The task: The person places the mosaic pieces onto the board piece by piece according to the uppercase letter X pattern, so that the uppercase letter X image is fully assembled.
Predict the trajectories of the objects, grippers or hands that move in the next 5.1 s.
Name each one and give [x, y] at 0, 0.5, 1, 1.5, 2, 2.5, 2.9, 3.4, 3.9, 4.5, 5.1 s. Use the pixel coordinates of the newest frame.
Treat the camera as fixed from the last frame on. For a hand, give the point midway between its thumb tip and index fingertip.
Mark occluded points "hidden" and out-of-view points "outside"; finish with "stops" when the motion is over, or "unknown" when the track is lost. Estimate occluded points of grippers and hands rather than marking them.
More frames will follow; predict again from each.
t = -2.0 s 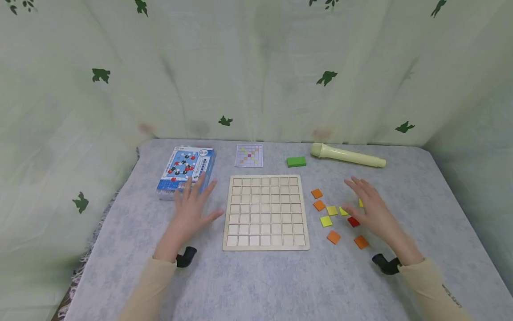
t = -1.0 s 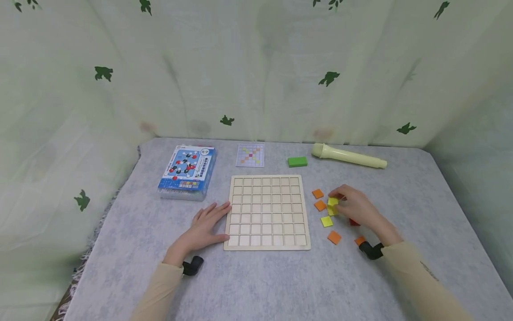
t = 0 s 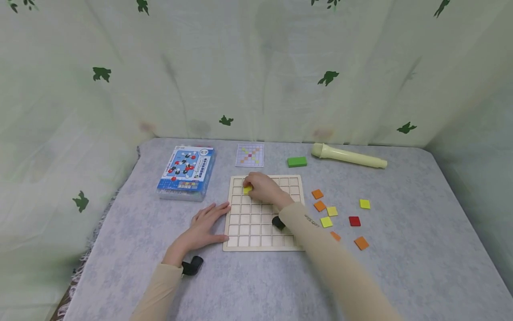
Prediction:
orange square tile: [317, 194] [317, 194] [317, 194] [318, 193] [291, 191] [285, 190] stops
yellow square tile: [332, 211] [332, 211] [332, 211] [332, 211] [332, 211] [332, 211] [332, 211] [332, 212] [325, 204] [266, 200] [256, 199]
right hand: [240, 189] [246, 186] [306, 190] [310, 194] [284, 190] [279, 189] [306, 193] [325, 213] [318, 205] [260, 199] [256, 196]

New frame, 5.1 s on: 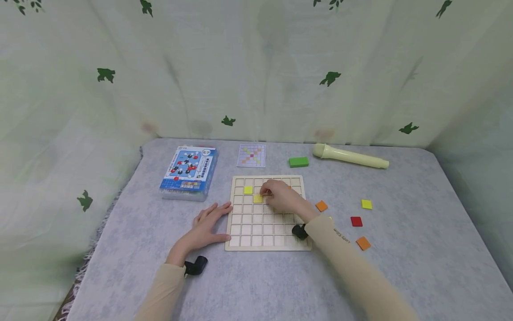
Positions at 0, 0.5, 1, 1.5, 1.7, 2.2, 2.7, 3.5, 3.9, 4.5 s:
orange square tile: [322, 206] [322, 206] [321, 205] [287, 199] [278, 198] stops
red square tile: [356, 221] [356, 221] [356, 221] [356, 221] [356, 221] [356, 221] [356, 221] [306, 206] [270, 207] [268, 208]
right hand: [258, 196] [311, 203] [312, 207] [278, 200] [269, 199] [287, 196] [343, 215] [296, 208] [260, 208] [283, 204]

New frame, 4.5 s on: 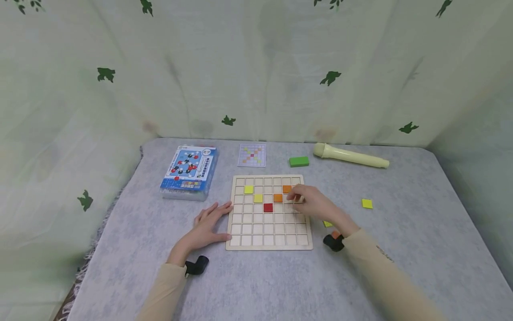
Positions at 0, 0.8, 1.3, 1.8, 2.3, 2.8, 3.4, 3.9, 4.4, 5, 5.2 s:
orange square tile: [364, 241] [364, 242] [347, 232] [284, 216] [258, 217] stops
yellow square tile: [327, 224] [327, 224] [327, 224] [327, 224] [327, 224] [327, 222] [327, 220] [289, 216] [279, 217] stops
right hand: [283, 204] [353, 242] [338, 232] [274, 217] [249, 218] [282, 214] [319, 221] [281, 218] [273, 217] [328, 232] [329, 237]

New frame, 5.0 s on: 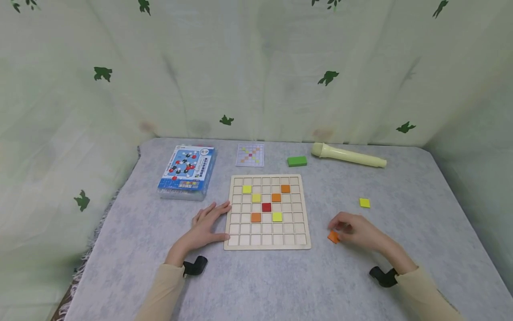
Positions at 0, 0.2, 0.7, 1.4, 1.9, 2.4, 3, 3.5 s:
orange square tile: [333, 236] [334, 237] [316, 228] [249, 228] [245, 229] stops
yellow square tile: [365, 203] [365, 203] [365, 203] [365, 203] [365, 203] [358, 203] [351, 204] [298, 222]
right hand: [326, 231] [327, 236] [307, 229] [240, 228] [251, 221] [337, 201] [340, 204] [288, 224]

